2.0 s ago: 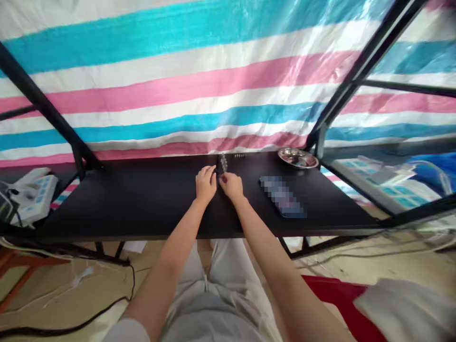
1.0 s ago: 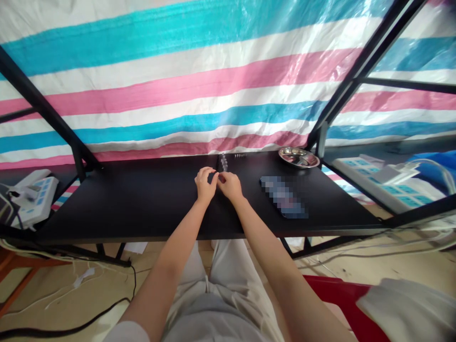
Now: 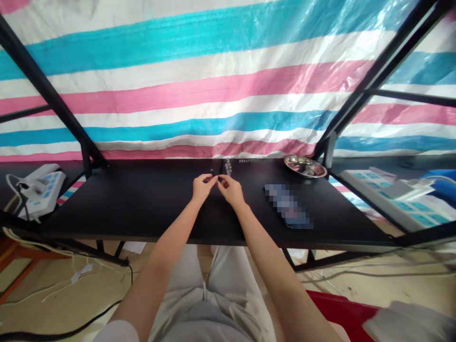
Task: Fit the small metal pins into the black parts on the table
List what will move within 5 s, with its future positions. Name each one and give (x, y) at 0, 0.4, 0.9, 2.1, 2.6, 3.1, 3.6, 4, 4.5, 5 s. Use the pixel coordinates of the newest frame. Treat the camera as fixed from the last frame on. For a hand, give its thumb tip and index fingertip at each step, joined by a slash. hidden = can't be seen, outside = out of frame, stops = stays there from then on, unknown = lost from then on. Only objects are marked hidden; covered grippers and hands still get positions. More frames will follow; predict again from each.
clear pen barrel: (216, 177) (152, 170) (145, 174) (154, 173) stops
clear pen barrel: hidden hidden hidden (230, 176) (230, 176) (231, 176) (229, 175) (214, 182) (213, 184) (209, 187)
thin black pen refill: hidden hidden hidden (221, 170) (221, 173) (204, 178) (202, 181) (204, 180) (206, 182) (206, 186)
left hand: (216, 177)/(214, 177) (156, 173)/(153, 173) (150, 178)/(147, 179) (217, 184)/(220, 171) (222, 180)/(221, 178) (200, 179)/(200, 179) (199, 181)/(199, 180) (200, 181)/(200, 179) (203, 183)/(203, 181) (208, 188)/(207, 186)
right hand: (218, 182)/(218, 178) (220, 182)/(217, 180) (221, 182)/(218, 180) (231, 184)/(233, 180) (229, 182)/(231, 180) (230, 181)/(231, 180) (228, 180)/(229, 182) (216, 185)/(216, 186) (217, 187)/(217, 187) (213, 188)/(213, 189)

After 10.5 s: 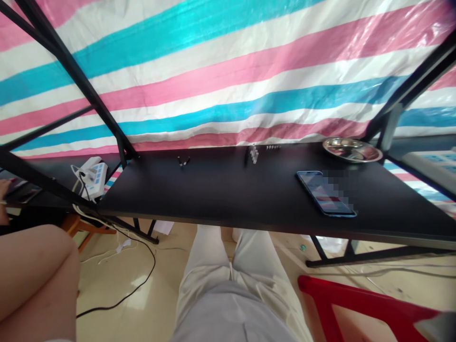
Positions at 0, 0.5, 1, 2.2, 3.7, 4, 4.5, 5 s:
clear pen barrel: hidden hidden hidden (234, 163) (231, 168) (221, 160) (192, 158) (190, 160)
thin black pen refill: hidden hidden (245, 154) (219, 160) (227, 166) hidden hidden hidden

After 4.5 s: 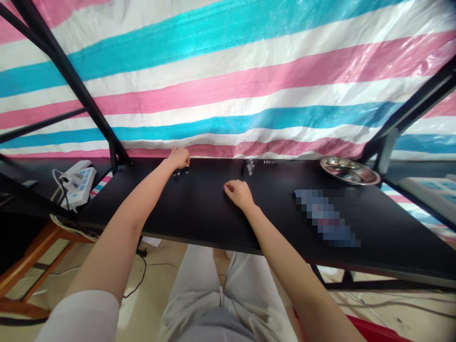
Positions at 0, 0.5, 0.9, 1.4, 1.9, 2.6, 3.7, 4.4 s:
clear pen barrel: hidden hidden hidden hidden (251, 171) (251, 171) (232, 173) (229, 181)
thin black pen refill: hidden hidden hidden hidden (245, 168) (238, 171) (217, 177) (221, 181)
left hand: (187, 165)/(188, 165) (185, 166)/(185, 166) (184, 167)/(184, 168) (200, 162)/(200, 161) (237, 179)/(244, 165) (236, 173)/(236, 173) (214, 179)/(213, 179) (218, 183)/(217, 180)
right hand: (226, 186)/(224, 188) (226, 187)/(225, 189) (226, 187)/(225, 188) (231, 184)/(229, 186) (248, 182)/(248, 178) (242, 180)/(246, 174) (236, 177)/(233, 176) (231, 177)/(231, 178)

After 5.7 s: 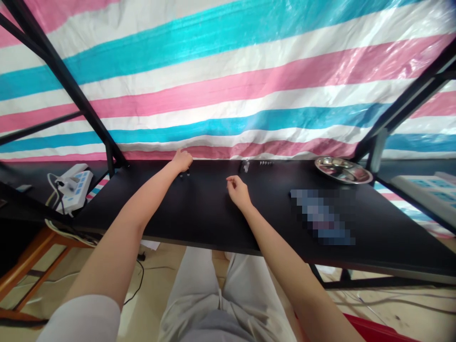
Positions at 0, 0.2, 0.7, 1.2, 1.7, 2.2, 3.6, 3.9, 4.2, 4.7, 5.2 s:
clear pen barrel: hidden hidden hidden hidden (246, 167) (246, 167) (245, 168) (239, 167) (231, 173) (229, 176) (225, 180)
thin black pen refill: hidden hidden hidden hidden (241, 167) (241, 167) (210, 177) (211, 177) (213, 179) (215, 178) (219, 181)
left hand: (191, 168)/(188, 168) (189, 167)/(186, 169) (185, 168)/(185, 168) (185, 170)/(186, 168) (197, 165)/(199, 162) (231, 177)/(243, 163) (209, 179)/(208, 179) (209, 179)/(208, 179) (211, 180)/(210, 179) (212, 179)/(211, 178) (219, 183)/(218, 182)
right hand: (229, 182)/(227, 181) (229, 182)/(226, 181) (229, 182)/(226, 181) (230, 182)/(227, 180) (236, 182)/(233, 178) (242, 184)/(244, 177) (234, 174)/(243, 170) (230, 179)/(234, 171) (236, 174)/(236, 174) (235, 173)/(235, 175) (230, 176)/(230, 178)

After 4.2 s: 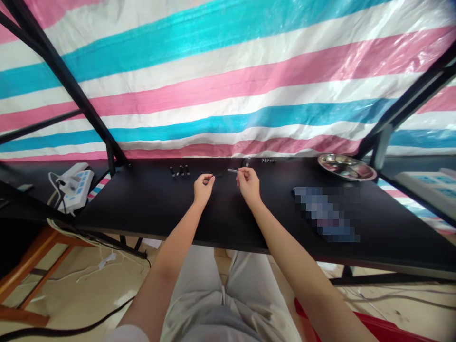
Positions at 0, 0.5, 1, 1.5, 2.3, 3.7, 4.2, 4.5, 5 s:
clear pen barrel: (234, 171) (232, 174) (228, 178) (222, 167) (193, 169) stops
thin black pen refill: hidden hidden hidden hidden hidden (244, 163) (244, 163) (240, 162) (217, 175)
left hand: (213, 178)/(213, 177) (215, 176)/(214, 176) (222, 180)/(221, 179) (219, 168)/(218, 167) (192, 166)/(192, 165) (229, 173)/(236, 162) (241, 166)/(246, 156) (239, 164)/(238, 165) (215, 177)/(215, 175)

